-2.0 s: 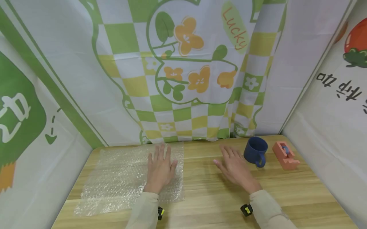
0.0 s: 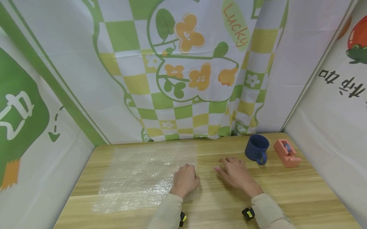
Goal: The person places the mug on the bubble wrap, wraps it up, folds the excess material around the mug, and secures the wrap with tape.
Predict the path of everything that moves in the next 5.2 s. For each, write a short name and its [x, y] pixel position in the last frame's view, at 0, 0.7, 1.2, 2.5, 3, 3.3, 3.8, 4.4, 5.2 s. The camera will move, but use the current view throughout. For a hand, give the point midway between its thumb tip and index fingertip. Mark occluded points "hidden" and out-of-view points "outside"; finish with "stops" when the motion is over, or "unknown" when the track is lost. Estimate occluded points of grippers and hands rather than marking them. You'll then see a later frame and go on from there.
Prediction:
clear bubble wrap sheet: [150, 176] [157, 175] [157, 176] [174, 174] [193, 171] [199, 171] [204, 171] stops
left hand: [188, 177] [192, 175] [172, 168] [156, 169] [165, 169] [169, 170] [172, 174] [172, 178] [172, 184]
right hand: [212, 163] [210, 164] [202, 169] [211, 169] [229, 168] [233, 168] [238, 170] [244, 166] [255, 151]

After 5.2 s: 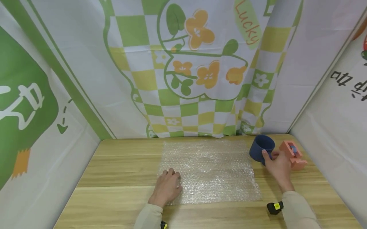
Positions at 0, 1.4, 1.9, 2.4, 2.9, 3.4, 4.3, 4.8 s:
dark blue mug: [262, 148] [262, 145] [248, 145] [227, 151] [213, 155] [209, 158] stops
right hand: [261, 152] [258, 150] [246, 151] [226, 158] [212, 161] [207, 165] [210, 164] [223, 166]

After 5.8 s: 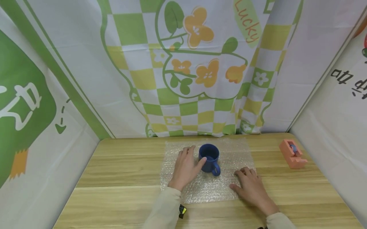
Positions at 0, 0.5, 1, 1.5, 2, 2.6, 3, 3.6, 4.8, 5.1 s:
left hand: [195, 151] [207, 149] [208, 149] [207, 149] [190, 153] [179, 181] stops
right hand: [226, 177] [226, 177] [227, 177] [227, 177] [230, 173] [234, 174] [238, 176] [244, 180] [250, 183] [246, 171]

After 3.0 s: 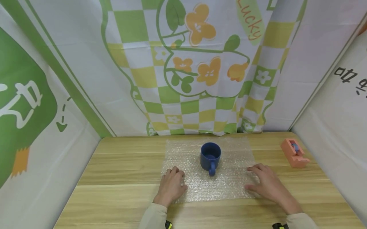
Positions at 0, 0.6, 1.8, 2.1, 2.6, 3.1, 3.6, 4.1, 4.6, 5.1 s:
clear bubble wrap sheet: [210, 167] [210, 167] [211, 167] [210, 167] [205, 166] [199, 166] stops
right hand: [239, 176] [245, 179] [251, 182] [248, 170] [231, 152] [206, 139] [195, 140] [194, 141] [196, 144] [196, 151]

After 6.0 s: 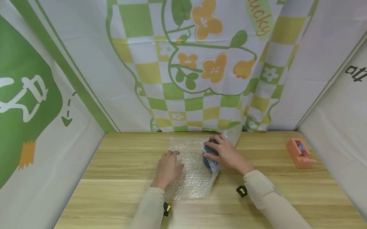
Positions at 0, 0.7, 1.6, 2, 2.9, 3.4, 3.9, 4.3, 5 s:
clear bubble wrap sheet: [200, 163] [201, 163] [201, 161] [203, 161] [206, 162] [208, 162] [210, 162] [212, 161] [214, 160]
left hand: [177, 158] [170, 147] [179, 143] [188, 143] [197, 146] [202, 140] [205, 143] [208, 149] [209, 147]
right hand: [199, 149] [199, 148] [199, 149] [199, 148] [202, 148] [204, 145] [216, 139] [216, 148] [220, 154]

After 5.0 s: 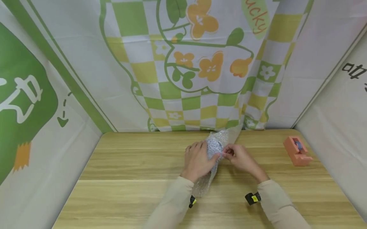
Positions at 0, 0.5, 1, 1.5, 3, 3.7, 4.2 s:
left hand: [207, 146] [209, 145] [208, 145] [209, 147] [209, 155] unknown

